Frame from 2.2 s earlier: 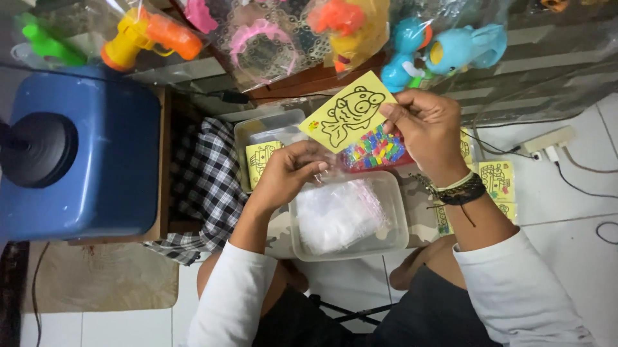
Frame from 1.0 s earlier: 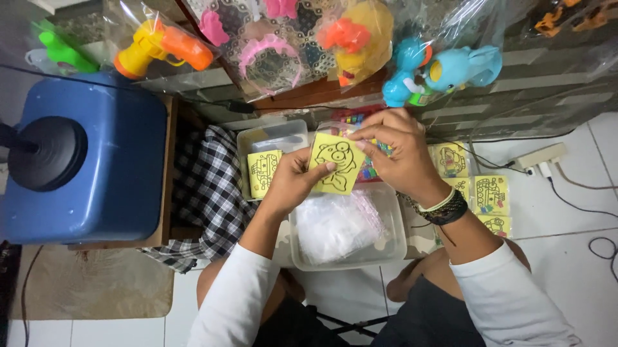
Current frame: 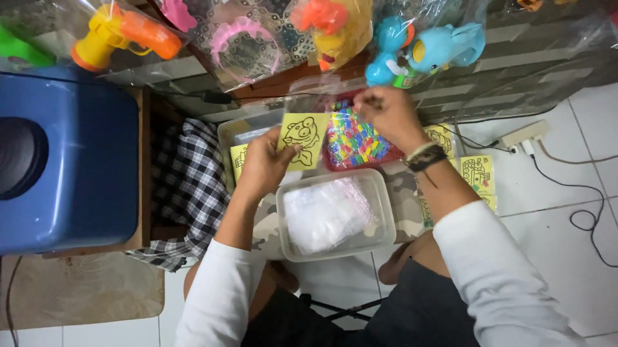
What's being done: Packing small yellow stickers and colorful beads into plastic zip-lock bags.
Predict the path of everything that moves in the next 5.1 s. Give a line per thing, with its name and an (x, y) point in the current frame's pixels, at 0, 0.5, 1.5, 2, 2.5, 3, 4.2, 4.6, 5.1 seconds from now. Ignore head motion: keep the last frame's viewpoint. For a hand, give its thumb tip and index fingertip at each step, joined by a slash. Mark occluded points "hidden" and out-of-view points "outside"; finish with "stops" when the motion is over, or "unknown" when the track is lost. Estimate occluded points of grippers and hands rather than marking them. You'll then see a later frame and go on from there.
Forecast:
yellow fish sticker card: (302, 141) (297, 138) (319, 145) (316, 146) (313, 146) (276, 121) (269, 126) stops
clear plastic bag: (304, 129) (298, 126) (320, 135) (316, 135) (313, 136) (274, 108) (266, 112) stops
strip of colorful beads: hidden hidden (338, 103) (322, 118) (328, 134) (282, 125) (274, 129) stops
left hand: (301, 151)/(299, 143) (295, 147)/(293, 144) (313, 156)/(312, 152) (309, 158)/(309, 153) (311, 159)/(309, 154) (275, 135)/(275, 124) (269, 137)/(267, 129) stops
right hand: (358, 109)/(356, 103) (376, 145)/(374, 142) (352, 95)/(346, 88) (337, 105)/(326, 103) (328, 117)/(316, 100) (336, 90)/(332, 86) (314, 139)/(312, 136) (313, 116)/(316, 113) (310, 135)/(308, 131)

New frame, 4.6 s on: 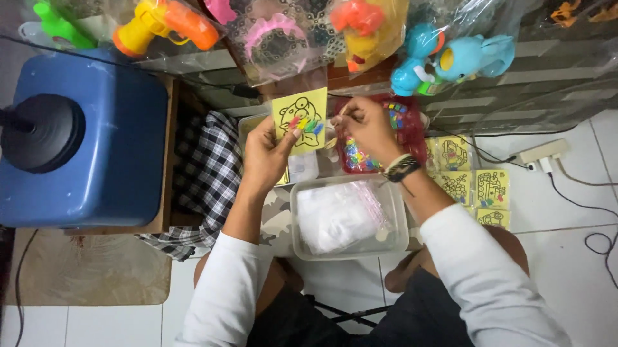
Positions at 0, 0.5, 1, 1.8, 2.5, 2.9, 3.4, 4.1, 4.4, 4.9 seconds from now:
yellow fish sticker card: (300, 120) (297, 122) (295, 123) (297, 124) (330, 141) (336, 144) (331, 142) (336, 152) (335, 157) (344, 155)
clear plastic bag: (298, 107) (296, 109) (294, 110) (296, 111) (332, 130) (337, 134) (333, 131) (336, 144) (336, 145) (344, 142)
strip of colorful beads: (306, 124) (303, 127) (301, 127) (302, 129) (332, 145) (337, 148) (337, 146) (336, 163) (336, 171) (342, 173)
small wooden stick: (342, 112) hidden hidden hidden (368, 95) (358, 115) hidden hidden hidden hidden
left hand: (301, 131)/(299, 126) (298, 132)/(296, 127) (298, 133)/(296, 129) (299, 133)/(296, 127) (321, 146)/(323, 137) (327, 149)/(330, 138) (327, 153)/(331, 139) (325, 134)/(329, 133) (330, 133)/(328, 122) (339, 148)/(330, 114)
right hand: (337, 118)/(340, 115) (330, 137)/(329, 132) (330, 135)/(327, 134) (331, 135)/(329, 133) (401, 81)/(411, 70) (387, 97)/(394, 80) (351, 116)/(351, 92) (350, 139)/(348, 134) (353, 140)/(350, 140) (367, 119)/(363, 131)

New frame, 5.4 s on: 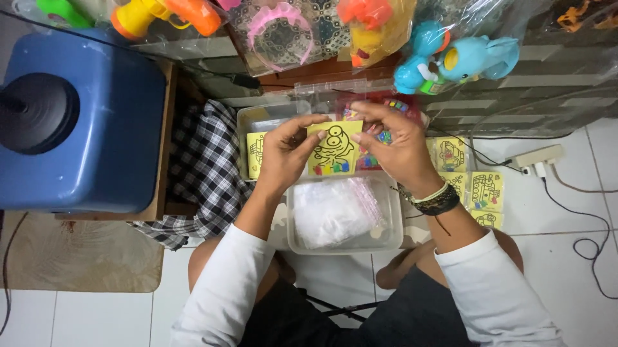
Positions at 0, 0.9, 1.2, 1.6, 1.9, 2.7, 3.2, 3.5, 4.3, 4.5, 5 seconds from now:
yellow fish sticker card: (334, 147) (339, 151) (338, 148) (335, 138) (350, 132) (479, 170) (452, 179) (448, 183) (453, 181) stops
clear plastic bag: (334, 138) (339, 149) (338, 147) (335, 138) (350, 132) (479, 170) (452, 179) (448, 183) (453, 181) stops
strip of colorful beads: (332, 167) (338, 165) (341, 170) (340, 163) (363, 158) (485, 184) (461, 191) (455, 194) stops
left hand: (327, 135)/(327, 119) (322, 145)/(323, 136) (319, 137)/(316, 130) (318, 135)/(311, 133) (321, 135)/(316, 131) (297, 142)/(296, 141) (295, 147)/(294, 147) (300, 157)/(299, 156) (326, 209)/(326, 197) (323, 200)/(328, 192) (323, 197)/(331, 187)
right hand: (350, 138)/(354, 106) (354, 131)/(357, 132) (353, 136)/(358, 133) (354, 133)/(359, 128) (375, 124)/(379, 117) (492, 172)/(496, 168) (466, 180)/(467, 177) (463, 184)/(464, 182) (500, 138)/(497, 141) (482, 118)/(480, 109) (378, 176)/(378, 170)

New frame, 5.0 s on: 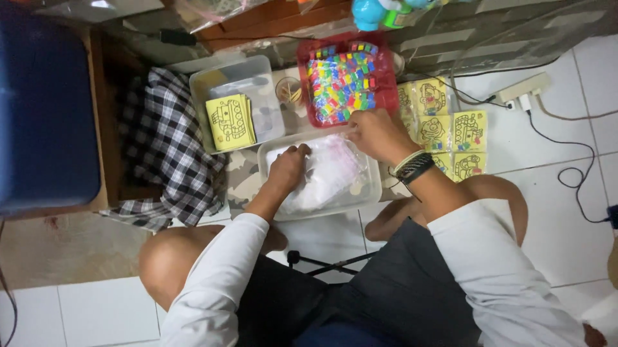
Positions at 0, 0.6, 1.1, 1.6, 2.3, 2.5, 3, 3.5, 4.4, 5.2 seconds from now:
clear plastic bag: hidden hidden (323, 149) (322, 145) (315, 110) (308, 125) (291, 106) (293, 109) (168, 78) (154, 56)
yellow tank sticker card: (230, 121) (230, 121) (230, 121) (230, 121) (230, 121) (230, 121) (230, 121) (230, 121) (230, 121) (224, 105)
left hand: (299, 166)/(307, 153) (308, 170)/(310, 153) (301, 157)/(305, 154) (313, 154)/(313, 147) (281, 116)/(279, 97) (308, 137)/(313, 130) (295, 128)/(294, 123) (291, 129)/(294, 120) (178, 104)/(174, 93) (164, 89)/(161, 77)
right hand: (351, 135)/(351, 128) (345, 146)/(343, 151) (340, 129)/(335, 124) (330, 117)/(327, 115) (347, 97)/(341, 93) (323, 109)/(317, 107) (306, 112)/(308, 91) (303, 115)/(304, 111) (241, 96)/(237, 97) (240, 87)/(240, 81)

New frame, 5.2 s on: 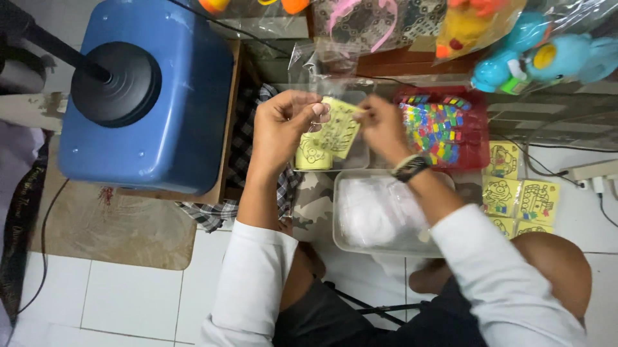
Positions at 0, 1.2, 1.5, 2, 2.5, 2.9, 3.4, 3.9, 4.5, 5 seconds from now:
clear plastic bag: (322, 79) (411, 153) (407, 150) (409, 137) (407, 126) (394, 119) (398, 115) (413, 131) (426, 130) (365, 74)
yellow tank sticker card: (335, 126) (446, 104) (424, 118) (393, 153) (386, 139) (380, 134) (385, 131) (400, 141) (410, 144) (361, 93)
strip of colorful beads: hidden hidden hidden hidden hidden hidden hidden (499, 95) (462, 121) (380, 102)
left hand: (320, 108)/(318, 97) (403, 149)/(406, 141) (401, 149)/(401, 142) (403, 149)/(400, 142) (381, 148)/(385, 136) (379, 142)/(382, 133) (387, 140)/(387, 136) (397, 150)/(401, 134) (413, 154)/(417, 144) (367, 108)/(367, 97)
right hand: (355, 114)/(357, 109) (494, 98)/(502, 101) (466, 105)/(475, 100) (420, 150)/(427, 139) (447, 123)/(451, 121) (432, 159)/(440, 140) (455, 139)/(446, 136) (516, 89)/(522, 74) (468, 120)/(462, 103) (468, 77)/(468, 72)

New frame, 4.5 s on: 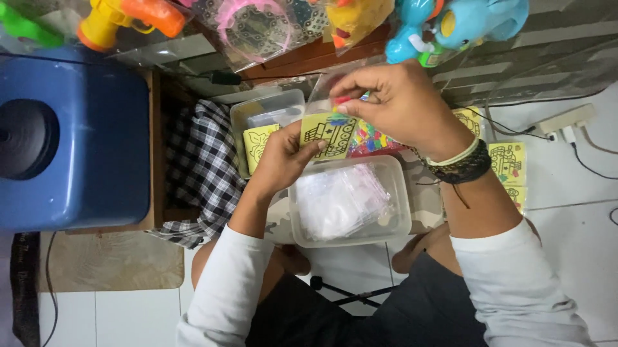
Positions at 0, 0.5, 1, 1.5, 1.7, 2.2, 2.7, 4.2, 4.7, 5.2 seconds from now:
clear plastic bag: (331, 120) (253, 77) (264, 85) (253, 85) (256, 85) (258, 84) (257, 83) (265, 86) (275, 93) (308, 108)
yellow tank sticker card: (327, 136) (262, 95) (270, 102) (260, 102) (263, 102) (264, 102) (262, 100) (269, 102) (279, 109) (305, 124)
strip of colorful beads: (339, 111) (276, 101) (280, 108) (272, 108) (273, 109) (275, 108) (276, 106) (280, 108) (286, 117) (311, 129)
small wooden stick: hidden hidden hidden hidden hidden hidden hidden (325, 92) (330, 54) (314, 92)
left hand: (323, 147)/(326, 136) (266, 109)/(263, 99) (272, 114)/(268, 105) (262, 113)/(260, 105) (264, 116)/(262, 107) (266, 113)/(263, 105) (267, 111)/(264, 103) (270, 115)/(268, 105) (274, 123)/(274, 107) (299, 134)/(301, 126)
right hand: (345, 108)/(333, 93) (352, 62)/(349, 57) (327, 111)/(328, 108) (321, 116)/(328, 105) (315, 126)/(326, 107) (325, 123)/(327, 121) (319, 119)/(322, 122) (331, 81)/(334, 76) (348, 39)/(356, 31) (322, 85)/(324, 78)

